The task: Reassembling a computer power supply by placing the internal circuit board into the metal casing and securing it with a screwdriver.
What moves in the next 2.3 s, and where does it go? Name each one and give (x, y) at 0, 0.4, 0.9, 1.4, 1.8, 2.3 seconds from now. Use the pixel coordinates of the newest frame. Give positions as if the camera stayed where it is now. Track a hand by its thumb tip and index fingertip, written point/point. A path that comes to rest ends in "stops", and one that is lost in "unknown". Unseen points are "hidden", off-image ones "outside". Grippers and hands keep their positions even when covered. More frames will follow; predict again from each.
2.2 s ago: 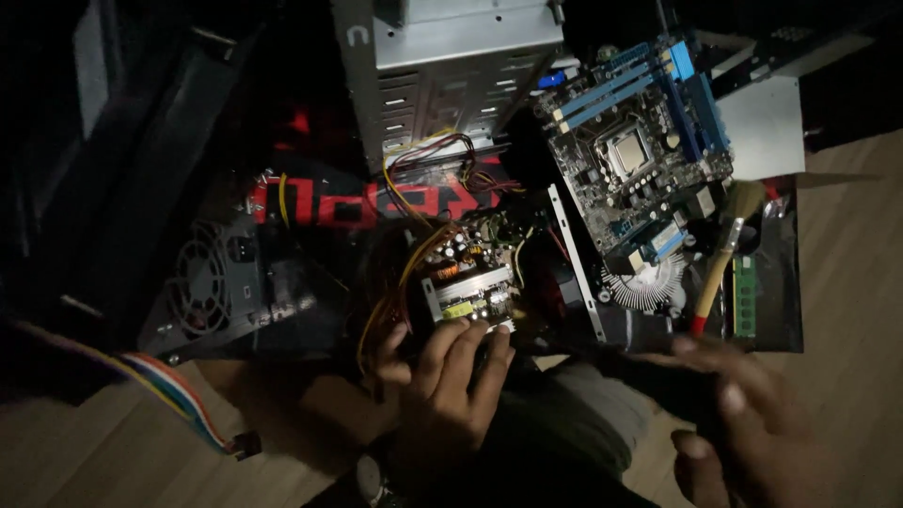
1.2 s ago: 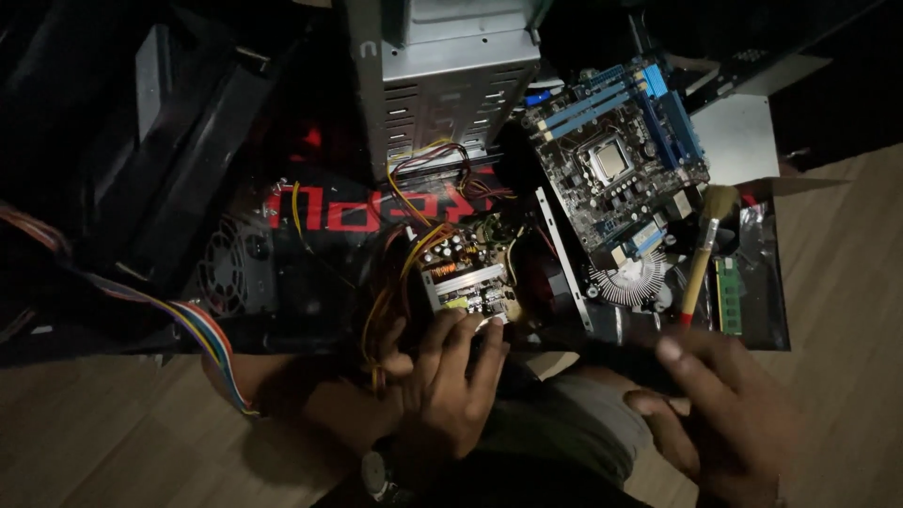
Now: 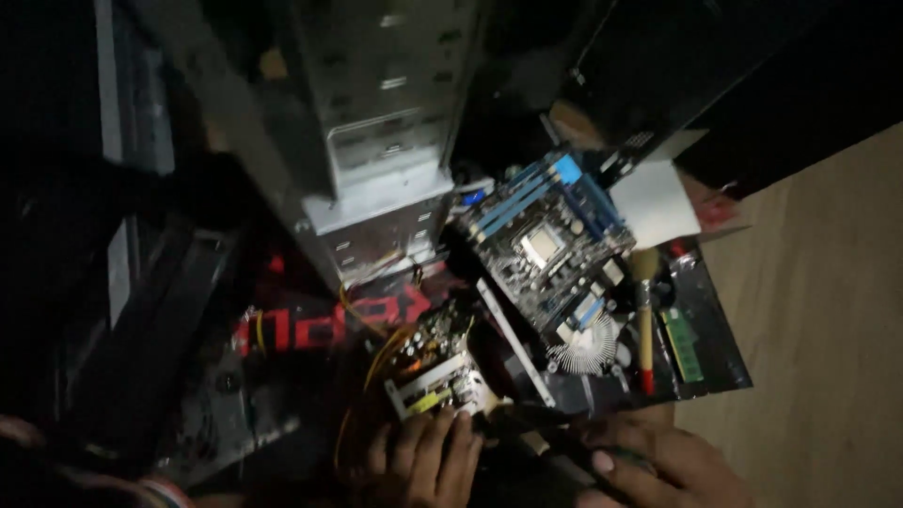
green-handled screwdriver: (564, 452) (552, 451) (564, 443) (567, 439) (568, 434) (577, 431)
left hand: (481, 442)/(468, 417) (472, 437)/(464, 420) (474, 422)/(463, 412) (476, 420)/(465, 413) (468, 419)/(459, 408) (461, 425)/(463, 412)
right hand: (581, 487)/(582, 447) (598, 480)/(575, 433) (624, 495)/(599, 448) (606, 488)/(634, 437) (593, 490)/(604, 422) (592, 478)/(607, 426)

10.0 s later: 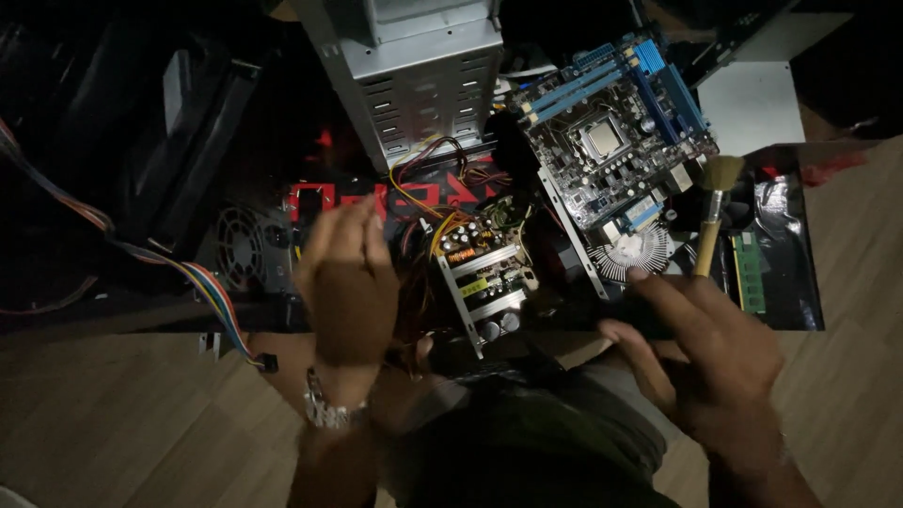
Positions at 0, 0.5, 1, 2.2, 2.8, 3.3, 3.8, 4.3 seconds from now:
open power supply (circuit board in metal casing): (505, 275) (505, 275) (504, 277) (504, 277) (506, 276) (502, 275) (477, 303) (478, 326)
green-handled screwdriver: (621, 310) (626, 306) (628, 313) (572, 354) (579, 346) (579, 357) (578, 368) (609, 366)
left hand: (368, 217)/(375, 199) (424, 287)/(429, 266) (458, 327)/(473, 303) (484, 374)/(489, 338) (478, 320)/(484, 313) (479, 337)/(486, 332) (426, 338)/(404, 332) (386, 303)/(382, 288)
right hand: (601, 327)/(637, 275) (603, 322)/(641, 272) (610, 318)/(658, 288) (503, 368)/(485, 328) (493, 350)/(485, 326) (526, 365)/(515, 326) (554, 365)/(567, 321) (558, 375)/(594, 341)

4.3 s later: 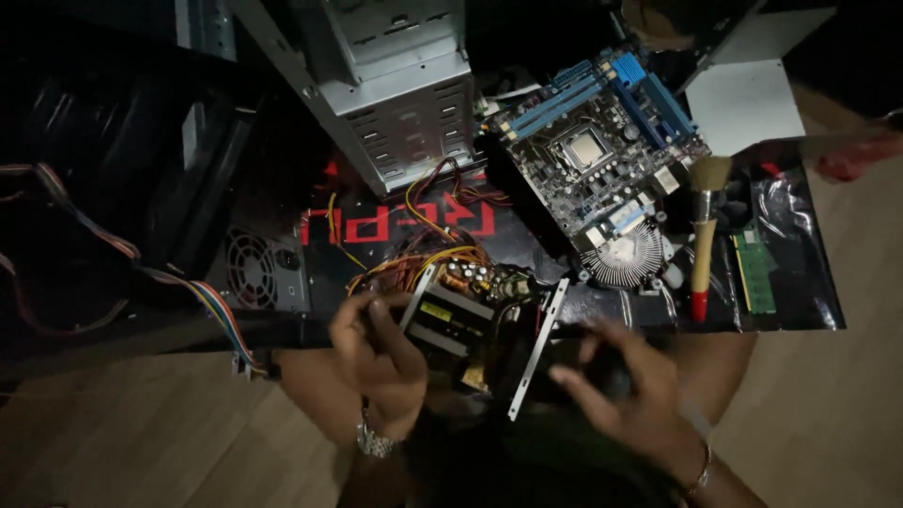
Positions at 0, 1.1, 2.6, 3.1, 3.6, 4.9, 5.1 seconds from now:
open power supply (circuit board in metal casing): (473, 332) (480, 315) (468, 312) (472, 303) stops
green-handled screwdriver: (600, 364) (607, 368) (569, 323) (659, 333) hidden (769, 365) (763, 360)
left hand: (376, 309)/(374, 296) (417, 221)/(419, 213) (511, 310)/(521, 305) (507, 320)/(535, 297) (575, 341)/(571, 310) (586, 346)/(593, 330) (583, 336)/(592, 331)
right hand: (551, 376)/(584, 340) (577, 358)/(573, 351) (545, 321)/(550, 311) (654, 357)/(645, 315) unknown

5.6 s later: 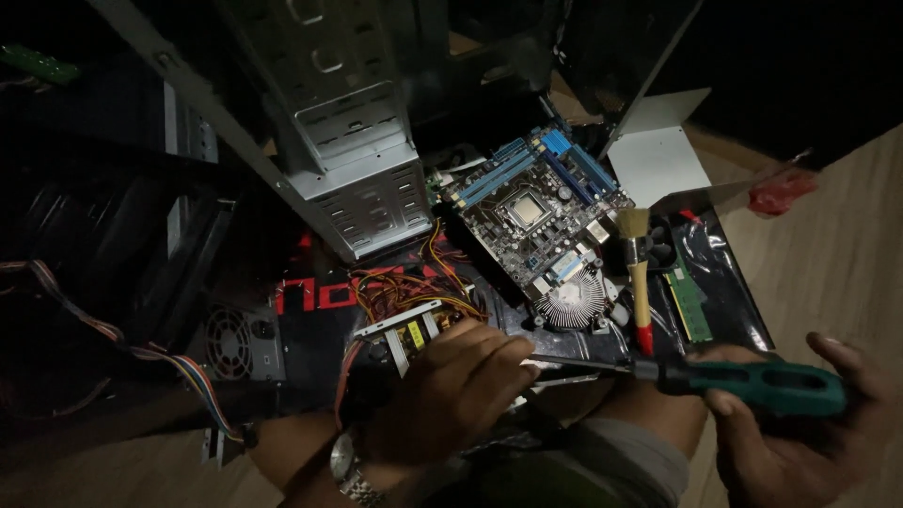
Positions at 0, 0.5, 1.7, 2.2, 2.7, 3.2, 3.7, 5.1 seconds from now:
open power supply (circuit board in metal casing): (432, 358) (430, 374) (430, 378) (430, 376) (430, 377) (432, 376) (434, 372) (431, 352)
green-handled screwdriver: (672, 374) (677, 382) (600, 390) (592, 382) (588, 387) (562, 373) (535, 357) (518, 344)
left hand: (539, 368)/(531, 353) (482, 363)/(466, 374) (483, 360)/(475, 376) (477, 361)/(473, 377) (481, 358)/(477, 380) (486, 361)/(482, 374) (488, 363)/(471, 376) (520, 381)/(526, 338)
right hand: (713, 389)/(816, 336) (705, 380)/(790, 347) (610, 414)/(678, 373) (593, 409)/(649, 360) (588, 418)/(637, 358) (565, 408)/(587, 343) (557, 410)/(554, 359) (519, 397)/(511, 349)

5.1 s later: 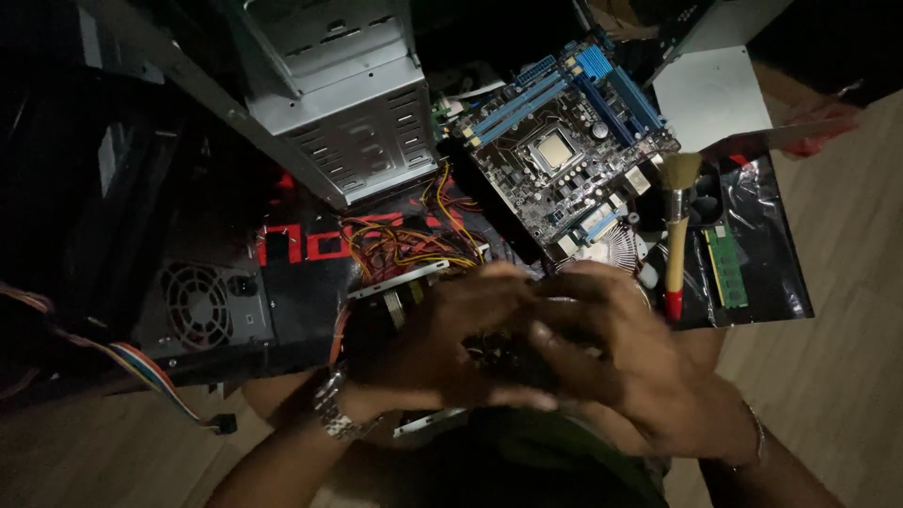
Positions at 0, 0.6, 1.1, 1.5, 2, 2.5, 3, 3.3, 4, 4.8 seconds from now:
left hand: (545, 385)/(553, 327) (549, 371)/(554, 340) (541, 372)/(562, 348) (537, 369)/(555, 341) (546, 382)/(573, 344) (539, 351)/(552, 324) (538, 368)/(553, 333) (540, 371)/(574, 316) (540, 367)/(566, 323) (519, 372)/(499, 308)
right hand: (539, 394)/(536, 346) (545, 400)/(541, 354) (549, 404)/(543, 366) (554, 400)/(541, 354) (562, 406)/(539, 382) (537, 394)/(551, 345) (553, 414)/(527, 374) (553, 401)/(534, 365) (563, 406)/(526, 368) (567, 379)/(562, 334)

